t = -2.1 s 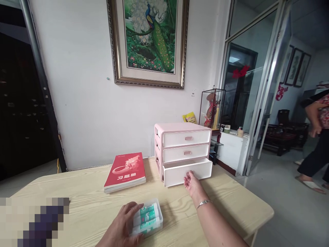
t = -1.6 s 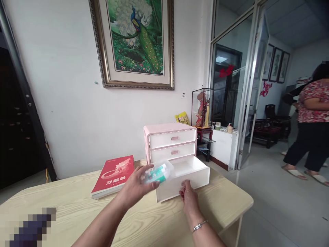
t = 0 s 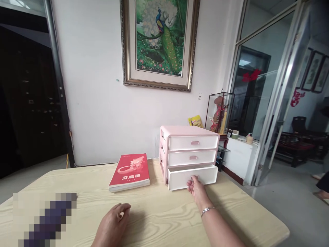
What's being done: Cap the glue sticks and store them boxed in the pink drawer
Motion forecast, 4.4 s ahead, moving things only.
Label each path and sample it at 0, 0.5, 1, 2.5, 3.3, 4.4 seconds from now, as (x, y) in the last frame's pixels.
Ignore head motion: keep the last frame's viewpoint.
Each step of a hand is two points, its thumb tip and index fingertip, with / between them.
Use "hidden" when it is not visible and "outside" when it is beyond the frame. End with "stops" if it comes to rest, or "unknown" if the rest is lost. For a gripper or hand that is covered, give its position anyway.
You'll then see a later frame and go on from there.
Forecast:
left hand: (129, 211)/(132, 212) (125, 207)/(128, 208) (126, 208)/(129, 205) (98, 178)/(98, 145) (98, 171)/(98, 145) (115, 172)/(117, 156)
right hand: (192, 174)/(192, 180) (185, 175)/(186, 181) (144, 197)/(143, 199) (140, 166)/(143, 143) (143, 161)/(145, 141) (139, 166)/(140, 153)

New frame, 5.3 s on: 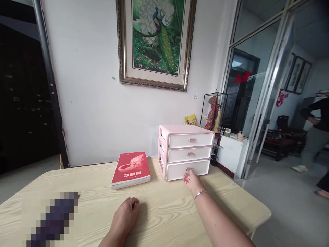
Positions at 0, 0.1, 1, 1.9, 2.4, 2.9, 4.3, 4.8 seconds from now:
white bottom drawer with pink handle: (188, 169) (189, 169) (197, 180) (197, 181) (197, 181) (197, 181) (197, 181) (196, 178)
clear plastic hinged box: hidden hidden (190, 173) (185, 173) (185, 173) hidden (147, 227) (150, 227)
right hand: (190, 168)/(186, 171) (190, 166)/(186, 170) (198, 179)/(197, 183) (182, 165)/(184, 160) (181, 173)/(183, 166) unknown

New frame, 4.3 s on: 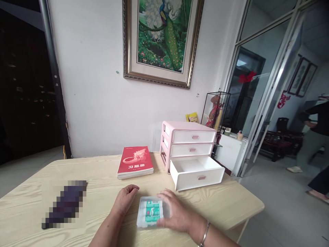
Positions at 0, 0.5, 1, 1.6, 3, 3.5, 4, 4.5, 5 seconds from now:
white bottom drawer with pink handle: (199, 176) (196, 173) (190, 165) stops
left hand: (136, 190)/(139, 190) (136, 191)/(139, 191) (136, 191)/(140, 192) (139, 191)/(141, 187) (143, 232)/(148, 215) (143, 225)/(148, 210) (148, 225)/(151, 206) stops
right hand: (161, 222)/(159, 197) (192, 174)/(196, 177) (184, 165)/(188, 166) (172, 201)/(173, 194) (162, 223)/(155, 207) (157, 224)/(155, 205) (159, 218)/(156, 204) stops

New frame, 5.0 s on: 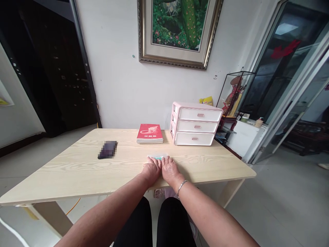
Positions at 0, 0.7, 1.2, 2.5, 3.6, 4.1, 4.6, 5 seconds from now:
clear plastic hinged box: (158, 159) (160, 159) (160, 159) (159, 160) (170, 154) stops
green and white glue stick: hidden (158, 157) (159, 157) (159, 159) (169, 155) (169, 153) (168, 152) (164, 147)
green and white glue stick: hidden (159, 160) (159, 160) (159, 162) (170, 158) (171, 156) (169, 155) (166, 150)
green and white glue stick: hidden (159, 164) (160, 162) (169, 156) stops
left hand: (156, 168)/(160, 160) (153, 170)/(153, 154) (152, 169)/(155, 155) (152, 147)/(154, 153) (164, 158)/(168, 155) (168, 159)/(168, 154) (170, 159)/(170, 152) (165, 153)/(165, 145)
right hand: (164, 166)/(163, 158) (158, 169)/(157, 171) unknown

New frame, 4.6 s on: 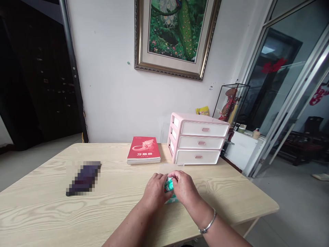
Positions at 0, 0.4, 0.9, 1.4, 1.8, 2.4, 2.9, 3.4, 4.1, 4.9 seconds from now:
clear plastic hinged box: (172, 193) (172, 193) (172, 193) (172, 193) (172, 193) (172, 193) (172, 193) (189, 185) (197, 178) (197, 178)
green and white glue stick: (169, 182) (163, 175) (146, 170) (146, 168) (144, 165) stops
green and white glue stick: (171, 186) (166, 180) (148, 173) (149, 173) (147, 174) (146, 175) (146, 175) (146, 175) (147, 171) (142, 168)
green and white glue stick: (172, 198) (172, 198) (172, 198) (172, 198) (169, 201) (170, 195) (155, 205) (146, 191) (150, 177) (145, 172)
left hand: (171, 191)/(170, 180) (165, 184)/(164, 171) (145, 178)/(146, 171) (146, 177)/(146, 165) (142, 182)/(143, 171) (141, 184)/(143, 176) (152, 206)/(155, 194) (142, 194)/(142, 193) (148, 181)/(147, 176) (140, 177)/(140, 165)
right hand: (175, 178)/(168, 177) (180, 174)/(179, 165) (183, 186)/(179, 183) (178, 197)/(173, 190) (172, 203)/(169, 198) (173, 194)/(172, 190) (159, 201)/(156, 195) (192, 191)/(187, 193) (165, 177)/(159, 171) (153, 176)/(148, 168)

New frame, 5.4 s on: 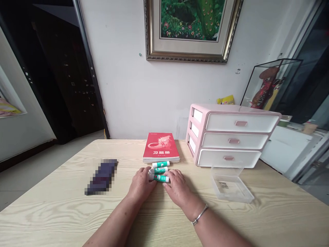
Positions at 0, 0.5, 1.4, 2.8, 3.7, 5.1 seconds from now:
green and white glue stick: (159, 170) (159, 170) (159, 170) (161, 169) (170, 174) (155, 168)
green and white glue stick: (160, 178) (162, 167) (167, 191) (163, 181) stops
left hand: (153, 181)/(151, 168) (155, 168)/(150, 163) (176, 197)/(169, 199) (158, 172)/(158, 169) (176, 175)/(169, 171) (160, 164)/(160, 171)
right hand: (166, 183)/(164, 176) (167, 171)/(164, 169) (171, 179)/(167, 181) (184, 169)/(182, 164) (181, 164)/(175, 171) (197, 163)/(192, 162)

